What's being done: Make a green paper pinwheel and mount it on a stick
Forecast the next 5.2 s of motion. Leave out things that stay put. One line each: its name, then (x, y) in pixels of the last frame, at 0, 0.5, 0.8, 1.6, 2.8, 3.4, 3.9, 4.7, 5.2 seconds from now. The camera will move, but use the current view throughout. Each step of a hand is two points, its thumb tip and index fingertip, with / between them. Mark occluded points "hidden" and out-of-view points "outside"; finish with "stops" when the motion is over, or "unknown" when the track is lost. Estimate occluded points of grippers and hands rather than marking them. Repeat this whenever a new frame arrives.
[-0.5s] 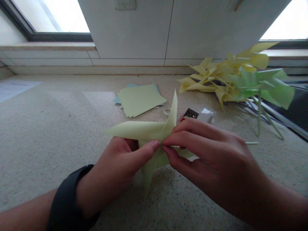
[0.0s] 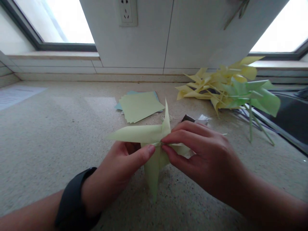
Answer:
light green paper pinwheel on a stick: (155, 141) (157, 142) (158, 143) (159, 143) (151, 130) (150, 113) (164, 80) (165, 85) (162, 83)
left hand: (158, 146)/(162, 131) (160, 150)/(163, 134) (160, 150)/(162, 137) (160, 151)/(163, 139) (149, 136)/(155, 128) (132, 122)/(147, 125) (154, 141)/(160, 140) (170, 161)/(166, 176) (169, 159)/(166, 175)
right hand: (167, 146)/(163, 146) (166, 146)/(164, 148) (166, 145)/(165, 148) (171, 142)/(171, 146) (180, 133)/(178, 127) (184, 127)/(180, 126) (181, 121)/(177, 124) (182, 121)/(174, 129) (184, 117)/(187, 124)

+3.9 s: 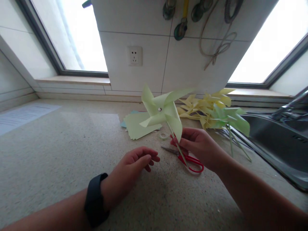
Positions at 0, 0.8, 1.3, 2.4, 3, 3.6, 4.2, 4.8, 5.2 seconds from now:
light green paper pinwheel on a stick: (161, 110) (162, 113) (161, 112) (156, 110) (158, 105) (202, 113) (213, 135) (195, 140) (191, 141)
left hand: (153, 155)/(158, 155) (165, 171)/(162, 186) (164, 170)/(162, 185) (163, 168)/(164, 180) (166, 179)/(164, 177) (153, 198)/(156, 184) (116, 201)/(122, 175) stops
right hand: (173, 140)/(170, 142) (172, 140)/(168, 146) (174, 137)/(177, 142) (156, 162)/(156, 164) (163, 154)/(165, 155) (188, 171)/(188, 172) (191, 195)/(190, 194) (191, 193)/(191, 191) (191, 191)/(190, 189)

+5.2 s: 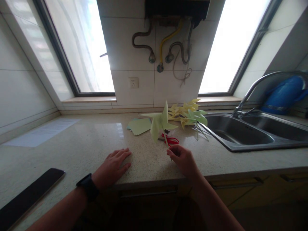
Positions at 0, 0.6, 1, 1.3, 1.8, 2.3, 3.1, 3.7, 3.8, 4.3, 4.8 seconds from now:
light green paper pinwheel on a stick: (160, 121) (161, 121) (184, 113) (200, 109) (199, 112) (198, 115) (196, 116) stops
right hand: (168, 150)/(169, 152) (168, 149)/(168, 150) (182, 138)/(183, 135) (200, 128)/(201, 127) unknown

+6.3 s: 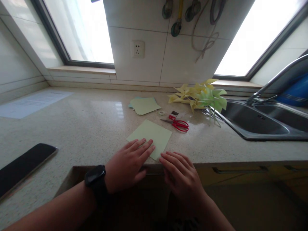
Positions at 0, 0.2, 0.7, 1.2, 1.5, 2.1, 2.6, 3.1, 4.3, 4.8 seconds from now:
right hand: (168, 169)/(160, 161) (165, 171)/(160, 166) (169, 178)/(160, 168) (168, 177)/(159, 168) (167, 176)/(158, 167) (166, 172)/(157, 164) (164, 170)/(158, 163) (166, 173)/(159, 166) (163, 170)/(157, 161) (162, 171)/(158, 164)

